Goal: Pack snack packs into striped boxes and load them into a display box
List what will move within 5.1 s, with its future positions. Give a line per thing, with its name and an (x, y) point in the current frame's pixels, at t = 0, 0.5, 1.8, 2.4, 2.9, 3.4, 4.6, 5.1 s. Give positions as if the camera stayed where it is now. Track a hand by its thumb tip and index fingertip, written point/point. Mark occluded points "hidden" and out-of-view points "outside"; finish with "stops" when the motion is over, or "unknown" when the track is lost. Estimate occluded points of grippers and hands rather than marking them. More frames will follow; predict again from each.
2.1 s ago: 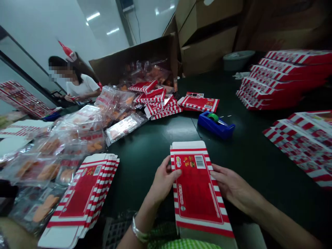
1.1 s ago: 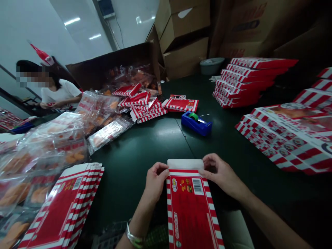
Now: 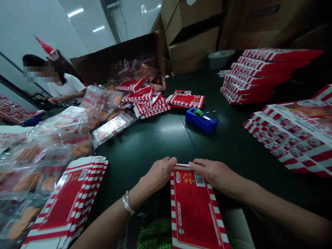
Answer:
red-and-white striped snack box: (195, 207) (196, 211) (193, 220) (188, 197) (193, 195) (191, 195) (202, 159) (183, 96)
left hand: (177, 169)/(174, 171) (182, 164)/(180, 168) (176, 174)/(173, 174) (180, 166)/(179, 170) (177, 165)/(178, 168) (174, 157)/(174, 159) (195, 169)/(193, 148) unknown

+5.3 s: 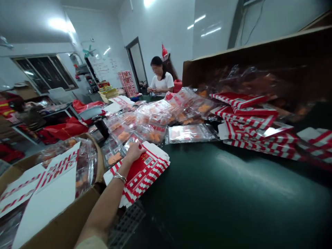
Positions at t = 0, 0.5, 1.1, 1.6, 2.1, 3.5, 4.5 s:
red-and-white striped snack box: (134, 168) (214, 192) outside outside outside outside outside
left hand: (144, 143)/(141, 147) (188, 144)/(184, 138) (264, 231)/(262, 230) (252, 220)/(238, 203) outside outside outside

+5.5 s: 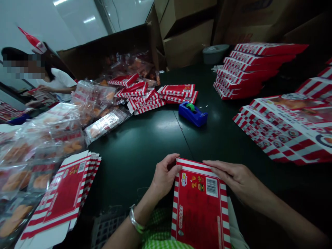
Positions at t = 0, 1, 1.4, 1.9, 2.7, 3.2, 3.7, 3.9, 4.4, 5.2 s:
red-and-white striped snack box: (200, 206) (188, 201) (192, 203) (190, 201) (185, 193) (185, 181) (185, 179) (184, 178) (159, 133) (179, 160)
left hand: (180, 166)/(179, 155) (176, 162)/(171, 158) (176, 166)/(167, 163) (174, 166)/(165, 163) (174, 163)/(171, 168) (169, 159)/(168, 166) (172, 160)/(168, 165) (166, 149)/(159, 153) (171, 149)/(180, 154) (169, 156)/(166, 146)
right hand: (211, 168)/(201, 164) (203, 165)/(198, 159) (203, 167)/(199, 163) (202, 166)/(198, 161) (201, 148)/(196, 151) (198, 106)/(198, 108) (199, 115)/(197, 116) (201, 109)/(200, 111) (184, 137)/(191, 149) (212, 127)/(216, 123)

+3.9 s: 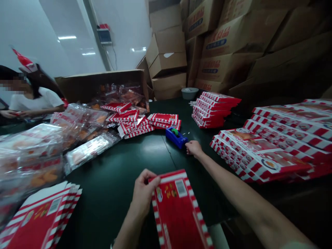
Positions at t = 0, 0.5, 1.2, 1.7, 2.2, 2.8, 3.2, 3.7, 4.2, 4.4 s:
red-and-white striped snack box: (177, 211) (150, 157) (170, 186) (171, 116) stops
red-and-white striped snack box: (36, 221) (36, 221) (36, 221) outside (27, 234) (169, 187) (168, 196) (163, 188) (169, 195) (170, 190)
left hand: (161, 177)/(154, 181) (169, 178)/(177, 182) (168, 185)/(165, 174) (48, 200)/(26, 198) (19, 187)/(7, 187) (138, 180)/(136, 171) (135, 179)/(139, 181) (138, 184)/(138, 189) (146, 182)/(154, 186) (141, 174)/(143, 181)
right hand: (187, 138)/(186, 139) (180, 166)/(185, 177) (199, 157)/(201, 153) unknown

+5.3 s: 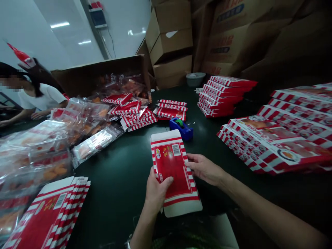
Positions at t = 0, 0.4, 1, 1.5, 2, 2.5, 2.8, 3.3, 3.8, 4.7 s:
red-and-white striped snack box: (174, 172) (179, 192) (188, 212) (190, 219) (195, 229) (200, 230) (205, 236) (197, 234) (186, 199) (181, 199)
left hand: (174, 174)/(163, 166) (168, 181)/(167, 171) (169, 178)/(165, 170) (169, 174)/(168, 179) (175, 179)/(175, 183) (182, 176)/(183, 178) (182, 185)/(181, 180) (175, 185)/(176, 185) (168, 174)/(166, 179) (161, 164)/(157, 168)
right hand: (184, 164)/(177, 157) (189, 176)/(179, 169) (195, 179)/(188, 168) (197, 175)/(200, 171) (198, 181)/(205, 186) (202, 183)/(204, 187) (208, 185)/(209, 194) (207, 195)/(197, 190) (188, 121)/(187, 124) (186, 126)/(185, 128)

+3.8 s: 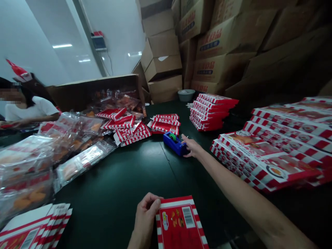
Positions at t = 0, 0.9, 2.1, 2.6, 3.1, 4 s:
red-and-white striped snack box: (180, 228) (174, 230) (154, 182) (162, 139) (166, 119) (166, 119)
red-and-white striped snack box: (18, 235) (18, 235) (18, 235) (18, 235) outside (153, 214)
left hand: (160, 197)/(158, 204) (152, 187)/(148, 191) (187, 225)/(189, 219) (69, 178)/(70, 170) outside (133, 205)/(139, 203)
right hand: (180, 136)/(180, 139) (179, 142)/(178, 144) (182, 193)/(171, 175) unknown

